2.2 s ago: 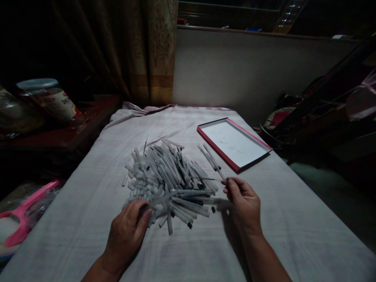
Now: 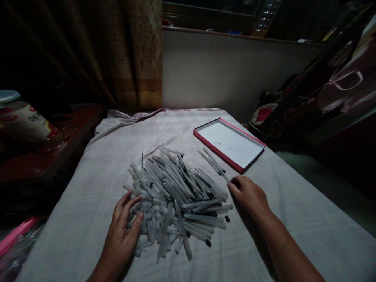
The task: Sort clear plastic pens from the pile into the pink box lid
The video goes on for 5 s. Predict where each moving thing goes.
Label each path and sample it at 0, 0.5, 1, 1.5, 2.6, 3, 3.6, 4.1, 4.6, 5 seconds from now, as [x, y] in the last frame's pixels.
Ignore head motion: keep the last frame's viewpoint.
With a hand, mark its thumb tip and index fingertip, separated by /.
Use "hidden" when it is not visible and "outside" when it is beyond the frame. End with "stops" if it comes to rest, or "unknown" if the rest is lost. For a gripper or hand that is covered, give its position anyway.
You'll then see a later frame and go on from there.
clear plastic pen: [227, 179] [197, 195] [192, 226] [191, 225] [192, 229] [195, 229] [192, 229] [185, 226] [179, 221] [162, 209]
left hand: [139, 213]/[140, 201] [144, 224]/[143, 207] [175, 246]/[174, 238] [172, 243]/[172, 236] [173, 244]/[174, 239] [174, 246]/[176, 245] [171, 246]/[171, 243] [167, 243]/[167, 237] [158, 238]/[158, 230] [146, 233]/[147, 218]
right hand: [230, 183]/[231, 183] [221, 193]/[219, 191] [213, 211]/[210, 213] [213, 210]/[209, 212] [212, 215]/[211, 216] [218, 216]/[215, 215] [218, 213]/[216, 213] [220, 198]/[214, 197] [223, 200]/[220, 202] [226, 193]/[223, 193]

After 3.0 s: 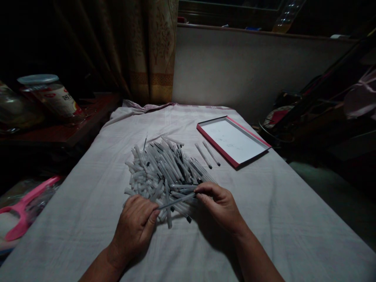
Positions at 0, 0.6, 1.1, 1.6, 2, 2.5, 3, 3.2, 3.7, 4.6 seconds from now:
clear plastic pen: [176, 201] [173, 200] [168, 197] [164, 193] [152, 181] [177, 199] [182, 194] hidden hidden hidden
left hand: [156, 210]/[159, 212] [153, 208]/[154, 208] [150, 206]/[152, 203] [144, 202]/[145, 197] [135, 195]/[138, 185] [152, 208]/[161, 199] [140, 203]/[142, 213] [131, 194]/[134, 194] [133, 190]/[134, 182] [135, 192]/[138, 184]
right hand: [199, 194]/[196, 193] [199, 192]/[198, 193] [206, 182]/[201, 181] [206, 183]/[205, 186] [212, 178]/[211, 179] [195, 191]/[198, 207] [203, 190]/[199, 193] [214, 179]/[211, 177] [208, 184]/[206, 184] [223, 167]/[221, 169]

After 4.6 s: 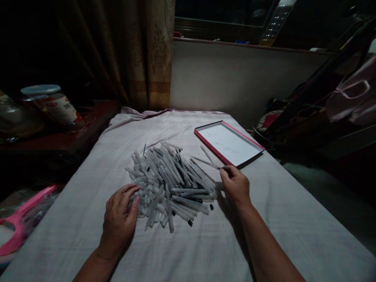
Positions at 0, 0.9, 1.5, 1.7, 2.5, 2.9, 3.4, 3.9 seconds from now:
clear plastic pen: [206, 163] [174, 203] [172, 205] [175, 205] [175, 206] [175, 207] [170, 203] [170, 201]
left hand: [137, 198]/[139, 189] [155, 214]/[157, 211] [154, 215]/[157, 212] [155, 215]/[158, 212] [156, 215]/[158, 214] [153, 214]/[158, 214] [148, 211]/[151, 209] [149, 210]/[152, 207]
right hand: [221, 170]/[219, 171] [195, 196]/[192, 195] [195, 199]/[192, 199] [194, 198]/[193, 193] [196, 198]/[193, 198] [198, 203]/[194, 204] [202, 193]/[199, 192] [202, 189]/[197, 189]

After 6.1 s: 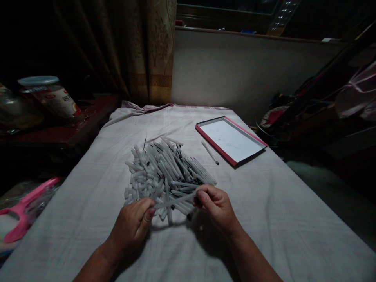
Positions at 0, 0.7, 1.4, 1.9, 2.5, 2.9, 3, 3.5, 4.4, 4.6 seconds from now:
clear plastic pen: [210, 153] [210, 153] [213, 156] [175, 199] [175, 205] [177, 210] [176, 211] [175, 208] [177, 206] [178, 207]
left hand: [153, 208]/[152, 217] [133, 187]/[131, 180] [139, 191]/[139, 180] [155, 207]/[157, 195] [152, 211]/[157, 204] [156, 214]/[159, 205] [158, 216]/[159, 206] [159, 215]/[157, 205] [158, 213]/[158, 202] [158, 213]/[158, 207]
right hand: [196, 191]/[195, 201] [209, 180]/[205, 178] [224, 163]/[222, 164] [194, 189]/[194, 194] [194, 194]/[190, 194] [193, 199]/[192, 193] [193, 199]/[193, 191] [192, 198]/[194, 189] [195, 196]/[195, 189] [197, 194]/[197, 189]

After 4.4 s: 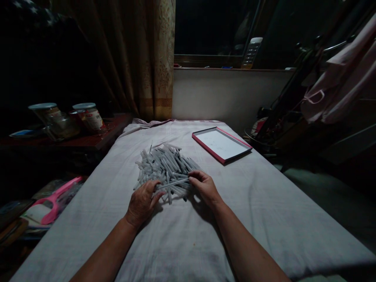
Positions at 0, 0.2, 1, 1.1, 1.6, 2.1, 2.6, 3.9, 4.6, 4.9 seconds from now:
clear plastic pen: [175, 183] [175, 183] [173, 183] [174, 183] [158, 179] [174, 189] [175, 188] hidden hidden hidden
pile of clear plastic pens: [166, 171] [166, 171] [166, 171] [166, 171] [166, 171] [166, 171] [166, 171] [166, 171] [164, 170] [161, 161]
left hand: [161, 191]/[161, 185] [161, 191]/[161, 190] [161, 192]/[161, 193] [161, 192]/[161, 192] [151, 185]/[150, 182] [161, 192]/[161, 188] [163, 194]/[161, 194] [144, 173]/[144, 169] [167, 201]/[167, 174] [166, 180]/[162, 163]
right hand: [188, 178]/[189, 176] [189, 177]/[190, 175] [186, 176]/[186, 176] [187, 175]/[187, 177] [200, 167]/[200, 168] [185, 178]/[184, 188] [181, 180]/[185, 190] [217, 167]/[218, 166] [173, 190]/[176, 168] [168, 174]/[172, 159]

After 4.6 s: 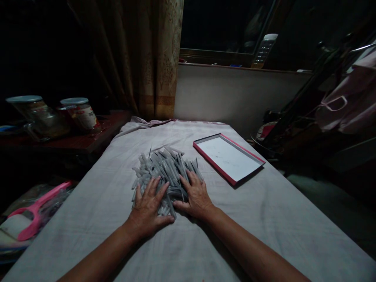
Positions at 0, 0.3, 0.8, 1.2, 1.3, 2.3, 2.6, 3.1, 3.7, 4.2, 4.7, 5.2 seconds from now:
pile of clear plastic pens: [166, 180] [162, 169] stops
thin black ink refill: hidden hidden hidden hidden hidden hidden [197, 160] [197, 152] [182, 159] [175, 172] [195, 158] [178, 163]
left hand: [168, 216]/[168, 185] [167, 190]/[163, 170] [188, 219]/[190, 190] [186, 191]/[192, 188] [183, 189]/[189, 186] [166, 198]/[173, 188] [166, 196]/[173, 187] [163, 191]/[168, 183] [169, 199]/[177, 193] [168, 196]/[179, 193] [155, 189]/[159, 184] [156, 189]/[159, 184]
right hand: [175, 204]/[179, 177] [169, 184]/[174, 165] [198, 170]/[195, 166] [219, 174]/[215, 173] [220, 175]/[215, 175] [197, 166]/[197, 168] [197, 166]/[196, 169] [201, 161]/[196, 157] [179, 175]/[180, 172] [171, 180]/[171, 177] [198, 147]/[198, 150] [191, 148]/[190, 151]

